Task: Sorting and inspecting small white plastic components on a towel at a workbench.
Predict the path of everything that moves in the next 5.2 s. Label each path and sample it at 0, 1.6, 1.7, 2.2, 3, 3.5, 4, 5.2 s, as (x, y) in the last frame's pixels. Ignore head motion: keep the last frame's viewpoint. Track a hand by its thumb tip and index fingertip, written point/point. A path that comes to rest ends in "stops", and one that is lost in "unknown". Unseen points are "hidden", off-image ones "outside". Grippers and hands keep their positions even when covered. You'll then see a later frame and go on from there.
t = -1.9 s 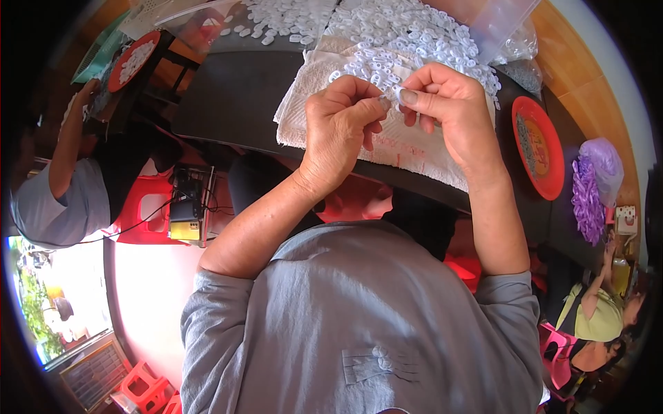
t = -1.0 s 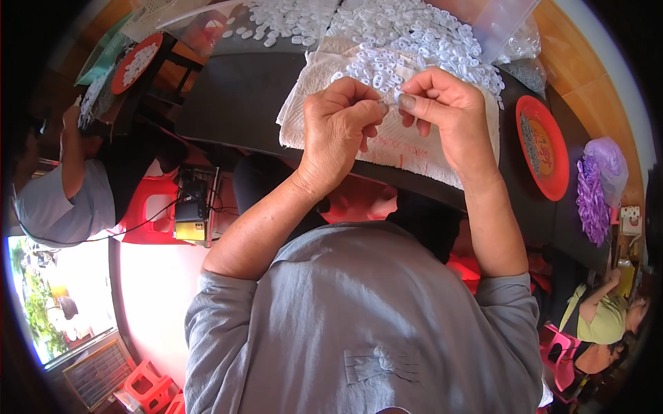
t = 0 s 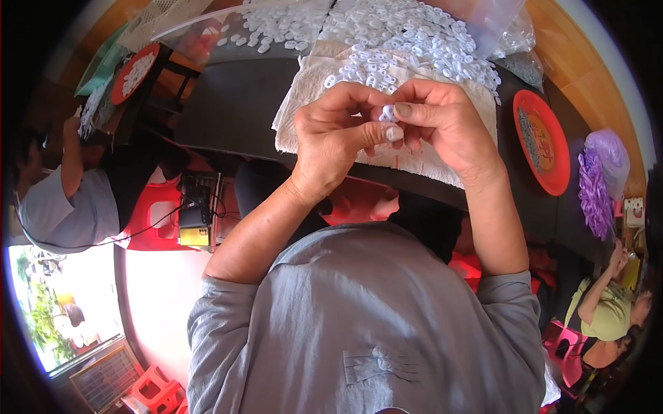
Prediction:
white oval plastic component: (387, 113) (389, 126) (391, 125) (390, 99) (387, 100) (391, 97) (391, 115) outside
left hand: (396, 128)/(389, 102) (405, 143)/(390, 124) (410, 145)/(392, 125) (391, 113)/(383, 106) (380, 107)/(383, 108) (388, 111)/(383, 102) (399, 131)/(394, 104) (280, 9)/outside
right hand: (398, 106)/(393, 109) (401, 113)/(395, 124) (402, 114)/(396, 124) (402, 99)/(399, 105) (399, 101)/(393, 97) (405, 94)/(397, 102) (401, 105)/(395, 116) (386, 147)/(371, 144)

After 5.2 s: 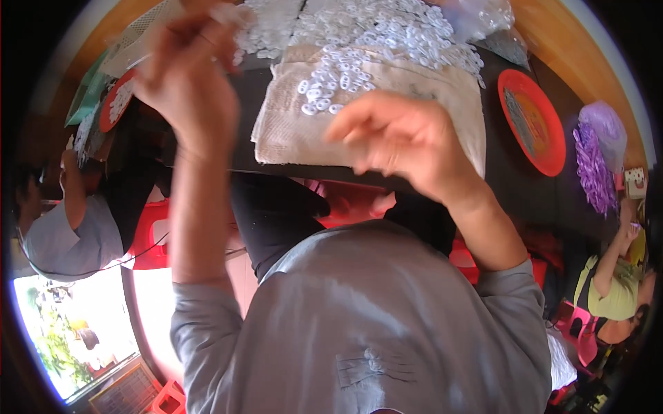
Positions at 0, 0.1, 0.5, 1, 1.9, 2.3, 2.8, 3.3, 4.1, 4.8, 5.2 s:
white oval plastic component: hidden hidden hidden hidden hidden hidden hidden hidden (374, 92) (364, 91) (344, 100)
tiny metal spring clip: hidden hidden hidden hidden (429, 102) (397, 81) (389, 76) (399, 74) (377, 86) (367, 89) hidden
left hand: (236, 24)/(227, 17) outside (366, 57)/(369, 52) (433, 114)/(436, 111) (419, 98)/(419, 101) (383, 79)/(392, 86) (337, 85)/(340, 80) (368, 86)/(372, 80) (362, 90)/(365, 89) (361, 92)/(358, 92) (345, 102)/(343, 100)
right hand: (353, 149)/(340, 147) (342, 245)/(308, 232) (415, 347)/(366, 342) (509, 133)/(501, 128) (441, 108)/(432, 90) (408, 83)/(401, 76) (397, 77)/(395, 77) (405, 75)/(401, 76) (384, 85)/(382, 86) (372, 90)/(370, 95) (401, 88)/(393, 83)

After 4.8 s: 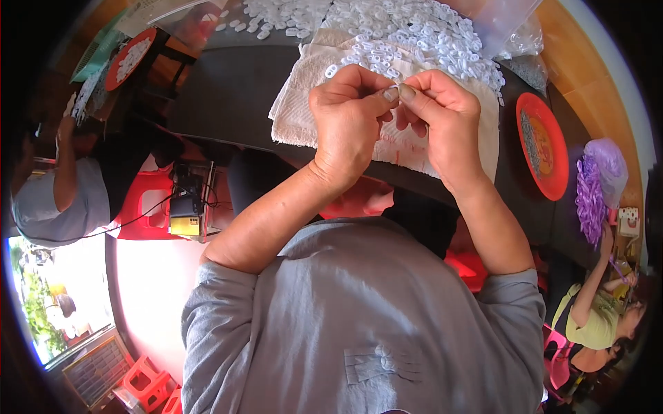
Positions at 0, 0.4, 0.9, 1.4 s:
white oval plastic component: (396, 89) (372, 94) (372, 92) (386, 87)
left hand: (392, 89)/(389, 88) (372, 97)/(370, 94) (369, 94)/(369, 93) (383, 90)/(380, 90)
right hand: (404, 90)/(400, 94) (428, 93)/(421, 87) (410, 101)/(404, 97) (411, 84)/(406, 88)

